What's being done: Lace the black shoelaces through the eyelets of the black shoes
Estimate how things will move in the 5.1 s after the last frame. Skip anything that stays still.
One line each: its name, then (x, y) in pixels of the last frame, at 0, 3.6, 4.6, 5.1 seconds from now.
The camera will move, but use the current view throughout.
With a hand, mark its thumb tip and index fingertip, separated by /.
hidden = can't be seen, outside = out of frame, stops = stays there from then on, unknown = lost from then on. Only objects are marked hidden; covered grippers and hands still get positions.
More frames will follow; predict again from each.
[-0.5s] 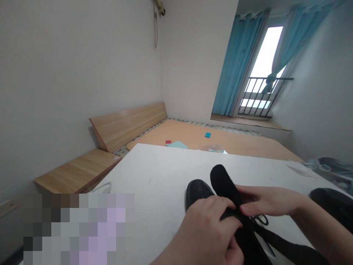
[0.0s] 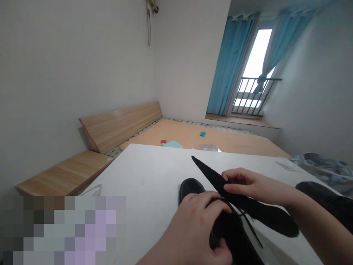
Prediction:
black shoe: (221, 228) (214, 254) (224, 246) (224, 245)
left hand: (220, 243)/(234, 213) (205, 229)/(227, 209) (207, 228)/(230, 212) (208, 227)/(230, 211)

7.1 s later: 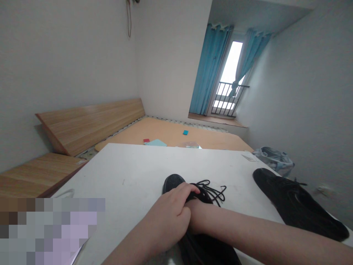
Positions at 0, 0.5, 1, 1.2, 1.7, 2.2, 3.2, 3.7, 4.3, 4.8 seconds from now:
black shoelace: (211, 191) (211, 191) (211, 191) (211, 191) (204, 188) (186, 180) (194, 151) (181, 173) (168, 174) (169, 174)
black shoe: (196, 236) (197, 239) (200, 220) (204, 222) (207, 222) (198, 221) (198, 221) (202, 222) stops
left hand: (181, 210)/(200, 193) (182, 213)/(202, 195) (189, 219)/(207, 208) (196, 229)/(212, 219) (202, 243)/(205, 239) (193, 182)/(196, 186) (162, 169)/(160, 162) (187, 186)/(191, 189) (198, 200)/(203, 200) (199, 201)/(203, 199)

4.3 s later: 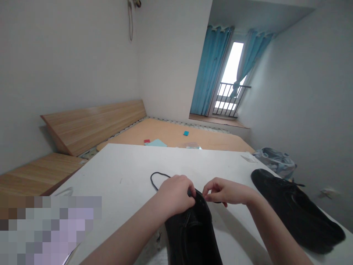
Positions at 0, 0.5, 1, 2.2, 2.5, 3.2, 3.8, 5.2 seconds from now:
black shoelace: (163, 174) (163, 174) (157, 173) (160, 173) (160, 173) (159, 173) (159, 173) (174, 193)
black shoe: (191, 225) (192, 223) (191, 222) (185, 211) (187, 213) (187, 214) (188, 215) (190, 216)
left hand: (190, 200)/(196, 199) (192, 200)/(196, 199) (193, 182)/(193, 187) (171, 173)/(172, 184) (169, 192)/(160, 204) (167, 193)/(162, 209) (173, 192)/(173, 201) (174, 168)/(176, 173)
right hand: (206, 201)/(203, 204) (204, 202)/(209, 206) (193, 182)/(193, 190) (176, 178)/(182, 188) (177, 195)/(182, 197) (184, 201)/(179, 200) (180, 196)/(179, 196) (174, 173)/(175, 188)

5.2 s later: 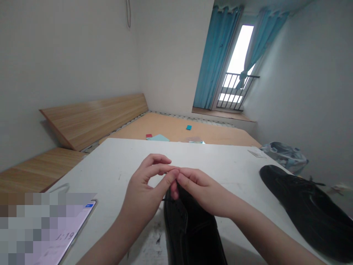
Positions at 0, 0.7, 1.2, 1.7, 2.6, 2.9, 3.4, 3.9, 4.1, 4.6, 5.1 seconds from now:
black shoelace: (174, 195) (172, 166) (196, 170) (197, 171) (198, 172) (200, 187) (194, 215) (199, 217) (180, 198) (165, 197) (170, 188)
left hand: (174, 167)/(177, 172) (162, 179)/(166, 158) (166, 167)/(176, 162) (183, 213)/(200, 195) (170, 171)/(168, 176) (155, 152)/(151, 162) (197, 205)/(203, 209) (200, 206)/(201, 210) (191, 184)/(190, 192) (183, 172)/(179, 180) (167, 165)/(172, 169)
right hand: (173, 173)/(176, 191) (182, 167)/(184, 181) (224, 187)/(238, 196) unknown

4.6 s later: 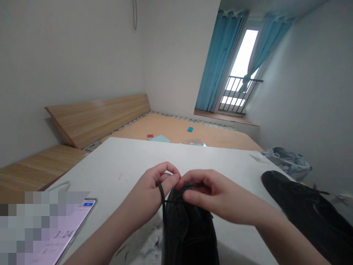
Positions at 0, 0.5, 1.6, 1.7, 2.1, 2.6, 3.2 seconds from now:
black shoelace: (165, 199) (170, 190) (175, 203) (175, 203) (179, 206) (186, 189) (177, 207)
left hand: (184, 175)/(180, 182) (169, 167)/(173, 172) (170, 210)/(165, 225) (168, 212)/(163, 227) (175, 210)/(171, 226) (184, 182)/(186, 190) (180, 173)/(180, 173)
right hand: (178, 197)/(179, 196) (179, 188)/(184, 201) (184, 207)/(188, 214) (183, 208)/(185, 213) (189, 214)/(183, 215) (185, 175)/(190, 182) (184, 164)/(186, 176)

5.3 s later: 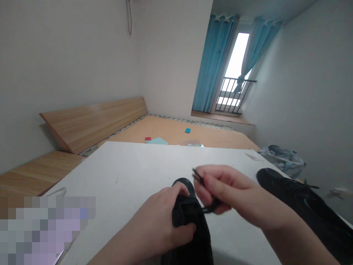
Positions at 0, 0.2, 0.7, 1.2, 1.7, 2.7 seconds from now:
black shoelace: (206, 209) (199, 183) (200, 180) (191, 201) (180, 215) (181, 201)
left hand: (189, 221)/(187, 204) (189, 202)/(185, 211) (170, 171)/(171, 187) (186, 199)/(187, 204) (189, 223)/(197, 216) (181, 180)/(181, 187)
right hand: (197, 177)/(208, 205) (199, 148)/(199, 164) (214, 137)/(212, 148) (211, 189)/(214, 200) (215, 211)/(212, 226) (183, 196)/(190, 204)

